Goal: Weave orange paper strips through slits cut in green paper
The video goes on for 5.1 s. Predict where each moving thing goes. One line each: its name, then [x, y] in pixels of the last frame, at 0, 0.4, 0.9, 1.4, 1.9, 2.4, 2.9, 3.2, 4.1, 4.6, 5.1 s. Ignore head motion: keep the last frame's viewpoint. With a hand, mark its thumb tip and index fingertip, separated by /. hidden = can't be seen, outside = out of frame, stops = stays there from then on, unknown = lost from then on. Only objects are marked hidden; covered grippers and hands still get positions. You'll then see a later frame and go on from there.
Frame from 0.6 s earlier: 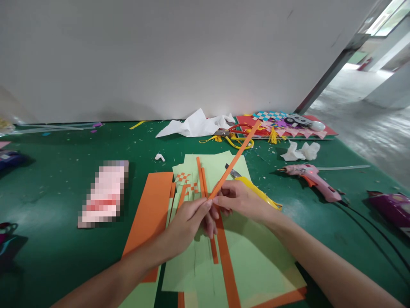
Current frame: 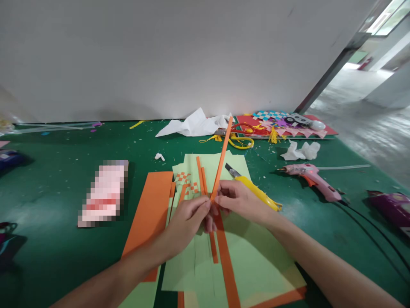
long orange paper strip: [222, 159] [225, 164] [227, 165] [224, 166] [227, 167] [230, 162] [232, 161] [234, 160] [231, 169] [229, 170] [239, 171]
right hand: [218, 201]/[217, 204] [217, 204]/[217, 207] [219, 205]/[217, 209] [218, 207]/[216, 212] [220, 202]/[220, 206] [212, 197]/[219, 205] [209, 195]/[217, 206] [209, 195]/[216, 206] [220, 200]/[221, 205] [213, 201]/[216, 207] [212, 199]/[217, 207]

